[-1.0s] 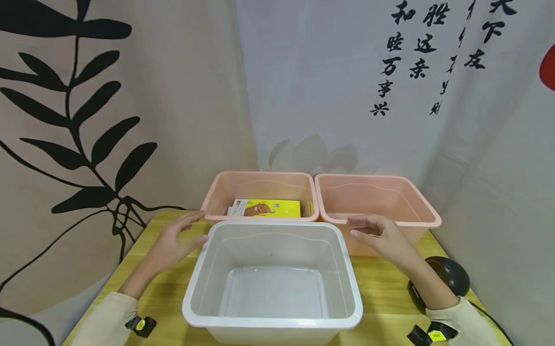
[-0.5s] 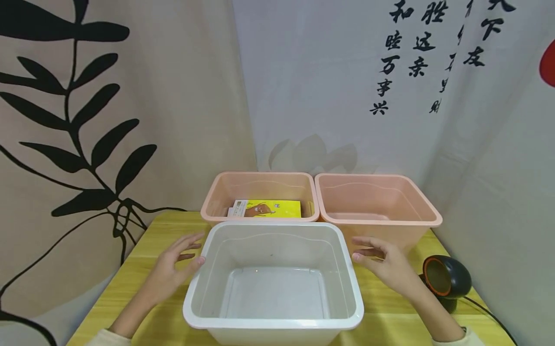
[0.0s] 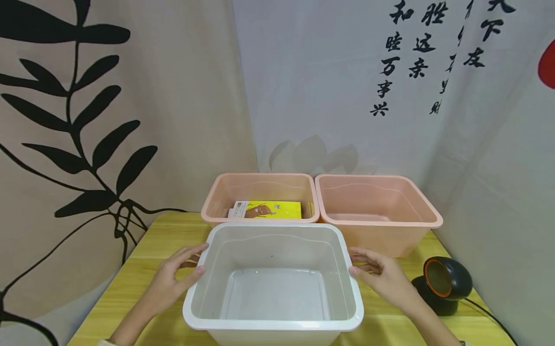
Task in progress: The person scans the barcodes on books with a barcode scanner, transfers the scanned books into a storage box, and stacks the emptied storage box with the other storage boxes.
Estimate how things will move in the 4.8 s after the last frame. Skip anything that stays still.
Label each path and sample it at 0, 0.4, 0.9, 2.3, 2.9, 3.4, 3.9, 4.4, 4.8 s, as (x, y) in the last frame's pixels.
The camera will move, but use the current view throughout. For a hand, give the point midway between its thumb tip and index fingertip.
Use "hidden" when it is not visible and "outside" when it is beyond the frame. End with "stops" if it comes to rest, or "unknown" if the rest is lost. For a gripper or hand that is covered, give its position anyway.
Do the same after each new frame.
white plastic storage box: (273, 282) (273, 281) (273, 282) (303, 261) (323, 241) (340, 222) (353, 201) (374, 183) (386, 174)
left hand: (201, 255) (202, 256) (202, 256) (216, 226) (231, 205) (249, 185) (268, 167) (295, 160) (310, 150)
right hand: (343, 257) (340, 260) (340, 260) (377, 233) (405, 206) (418, 188) (427, 171) (440, 157) (449, 148)

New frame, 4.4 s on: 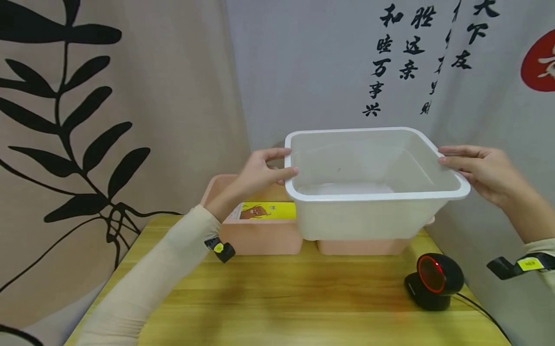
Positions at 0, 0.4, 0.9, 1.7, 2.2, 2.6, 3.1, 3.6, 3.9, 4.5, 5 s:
white plastic storage box: (368, 183) (379, 173) (384, 165) (382, 173) (378, 183) (374, 190) (372, 195) (371, 201) (371, 205) stops
left hand: (289, 161) (305, 151) (316, 145) (320, 153) (318, 164) (316, 172) (316, 178) (315, 184) (316, 187) stops
right hand: (430, 157) (439, 148) (443, 141) (437, 157) (430, 168) (424, 175) (422, 181) (417, 188) (419, 190) (417, 195) (417, 196)

